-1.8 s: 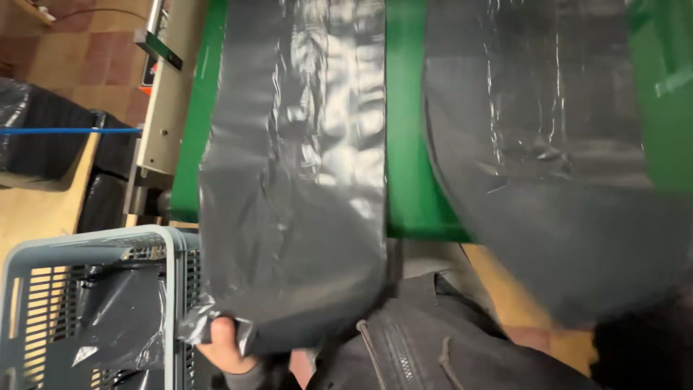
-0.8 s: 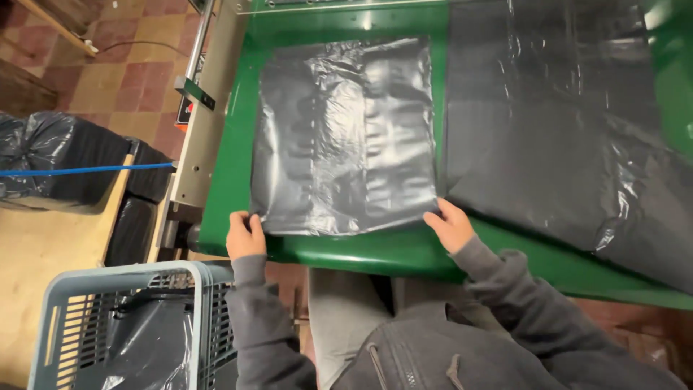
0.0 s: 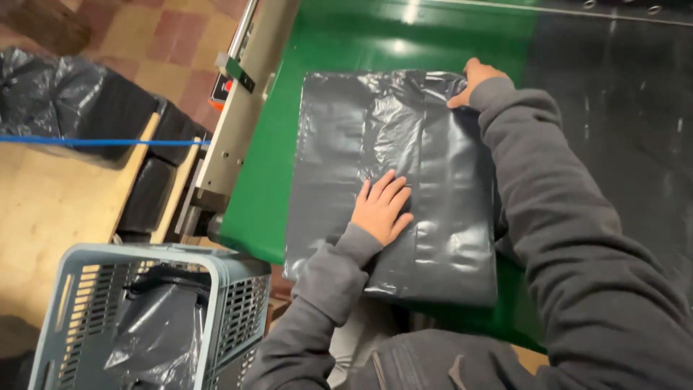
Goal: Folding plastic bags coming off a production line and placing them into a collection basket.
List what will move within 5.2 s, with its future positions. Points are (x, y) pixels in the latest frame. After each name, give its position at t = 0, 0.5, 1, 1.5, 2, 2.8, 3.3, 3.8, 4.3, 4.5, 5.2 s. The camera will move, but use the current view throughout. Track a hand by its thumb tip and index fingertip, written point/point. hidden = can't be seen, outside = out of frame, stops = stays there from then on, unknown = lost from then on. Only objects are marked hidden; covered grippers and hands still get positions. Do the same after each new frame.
narrow glossy black plastic bag stack: (392, 182) (401, 178) (377, 236) (377, 254) (404, 274) (376, 257) stops
wide black plastic bag stack: (623, 141) (623, 141) (623, 141) (623, 141) (623, 141) (679, 247) (678, 233) outside outside outside (644, 249)
left hand: (410, 217)/(407, 189) (394, 194)/(396, 177) (242, 184)/(279, 166) (339, 332)/(322, 302) (328, 242)/(352, 256) (587, 249)/(547, 219) (555, 256)/(541, 243) (573, 286)/(583, 252) outside (581, 248)/(574, 243) (571, 212)/(550, 176)
right hand: (454, 108)/(470, 74) (458, 94)/(462, 76) (471, 250)/(456, 247) (416, 302)/(408, 285) (429, 326)/(428, 320) outside outside outside unknown

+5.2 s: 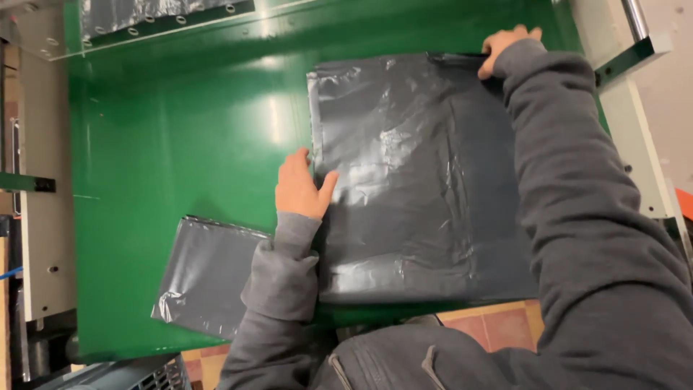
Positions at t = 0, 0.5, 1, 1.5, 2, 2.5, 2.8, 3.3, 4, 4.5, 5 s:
narrow glossy black plastic bag stack: (210, 276) (210, 276) (210, 276) (210, 276) (210, 276) (210, 276) (210, 276) (277, 338) outside hidden hidden
wide black plastic bag stack: (424, 179) (422, 222) (429, 225) (496, 267) (533, 230) (520, 276) (269, 318) (247, 335) outside outside outside
left hand: (336, 178)/(309, 155) (276, 183)/(293, 167) (377, 296)/(347, 277) (489, 331)/(476, 325) (460, 217)/(441, 219) (454, 322)/(445, 313) (201, 349)/(178, 346) (206, 327)/(192, 324) outside outside outside
right hand: (484, 76)/(488, 54) (542, 225)/(534, 216) (549, 269)/(536, 264) (492, 346)/(470, 331) (582, 282)/(558, 274) (538, 283)/(533, 279) (346, 308)/(359, 307) (280, 357)/(274, 323) outside outside outside

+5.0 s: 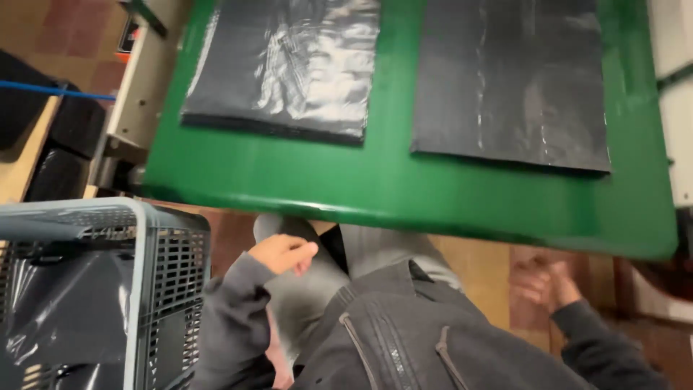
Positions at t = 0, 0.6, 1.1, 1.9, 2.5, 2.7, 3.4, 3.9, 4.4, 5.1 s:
narrow glossy black plastic bag stack: (287, 63) (278, 116) (304, 120) (320, 33) (342, 89) (342, 109) (358, 144) (364, 155) (372, 168) (390, 169)
wide black plastic bag stack: (511, 78) (533, 139) (535, 137) (559, 105) stops
left hand: (307, 248)/(301, 268) (245, 238)/(256, 233) (245, 229)/(251, 229) (237, 104)/(229, 115) (338, 98)/(311, 77) (369, 101)/(350, 70) (204, 93)/(265, 98) (320, 223)/(313, 198) (378, 259)/(359, 249) (354, 169)/(343, 175)
right hand: (558, 254)/(533, 259) (660, 231)/(623, 218) (641, 159)/(630, 158) (401, 89)/(408, 72) outside outside (431, 150)/(420, 147) (435, 184)/(420, 177) (385, 240)/(380, 218) (447, 229)/(444, 220)

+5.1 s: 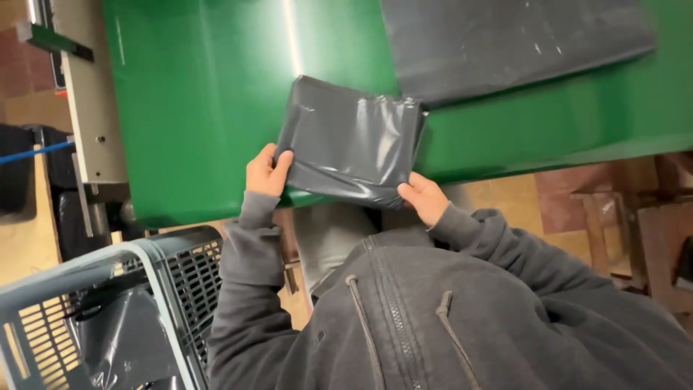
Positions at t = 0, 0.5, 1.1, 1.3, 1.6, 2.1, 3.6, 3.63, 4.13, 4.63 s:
narrow glossy black plastic bag stack: (351, 141) (252, 143) stops
wide black plastic bag stack: (514, 43) (476, 28) (476, 8) outside outside outside (553, 45) (547, 47) (575, 41) (322, 116)
left hand: (289, 156)/(281, 165) (383, 97)/(356, 84) (376, 53)/(368, 53) outside outside outside outside/(479, 46) (498, 5)/(476, 46) (522, 20)/(525, 6) (266, 80)/(252, 89)
right hand: (402, 188)/(397, 180) (607, 35)/(625, 24) outside outside outside outside (595, 96)/(588, 95) (601, 89)/(593, 85) (615, 91)/(612, 93) (376, 137)/(377, 124)

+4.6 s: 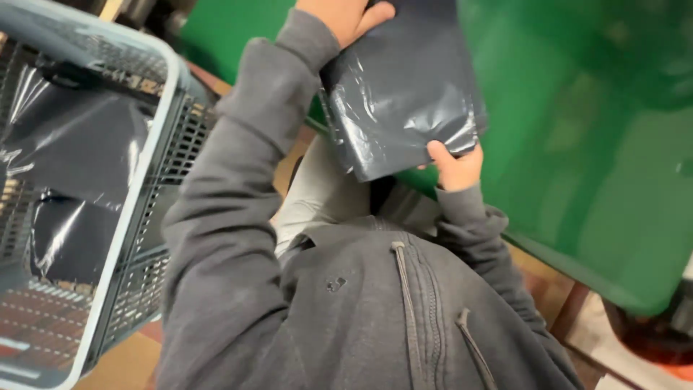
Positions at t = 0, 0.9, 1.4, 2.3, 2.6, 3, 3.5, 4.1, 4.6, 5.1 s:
wide black plastic bag stack: (406, 87) (338, 120) outside (58, 162) (73, 178) (49, 133) stops
narrow glossy black plastic bag stack: hidden hidden hidden hidden outside outside (323, 47) outside outside outside
wide black plastic bag stack: hidden hidden hidden hidden hidden (521, 142) (549, 193) (690, 29) stops
left hand: (388, 8)/(363, 4) (302, 91)/(293, 78) outside outside/(9, 212) (18, 210)/(27, 216) (45, 144)/outside (241, 186)/(262, 179) outside (275, 6)/(252, 8) outside
right hand: (437, 146)/(446, 134) (363, 128)/(356, 88) outside (85, 170)/(47, 124) (99, 180)/(59, 136) (317, 283)/(305, 270) (488, 320)/(497, 309) (564, 7)/(578, 2) (461, 73)/(463, 58) outside

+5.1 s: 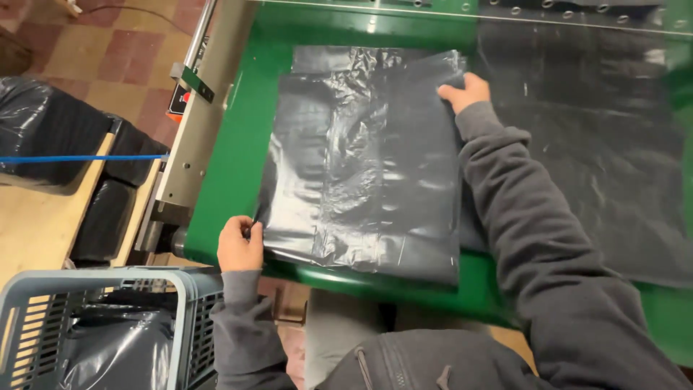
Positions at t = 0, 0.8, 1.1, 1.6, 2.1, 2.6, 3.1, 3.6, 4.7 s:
narrow glossy black plastic bag stack: (363, 168) (365, 167) (370, 215) (349, 255) (339, 308) (345, 272) stops
wide black plastic bag stack: (590, 146) (590, 146) (590, 146) (590, 146) (590, 146) (590, 146) (564, 224) (595, 170) (575, 215)
left hand: (259, 226)/(250, 225) (388, 173)/(390, 158) (285, 135)/(308, 133) (292, 305)/(285, 281) (294, 280)/(318, 285) (312, 294)/(291, 282) (427, 265)/(418, 266) (485, 156)/(472, 156) (447, 114)/(477, 127)
right hand: (443, 92)/(451, 88) (437, 81)/(433, 59) (448, 255)/(440, 247) (374, 312)/(370, 284) (375, 351)/(361, 340) (642, 339)/(668, 334) (660, 319)/(658, 327) outside outside

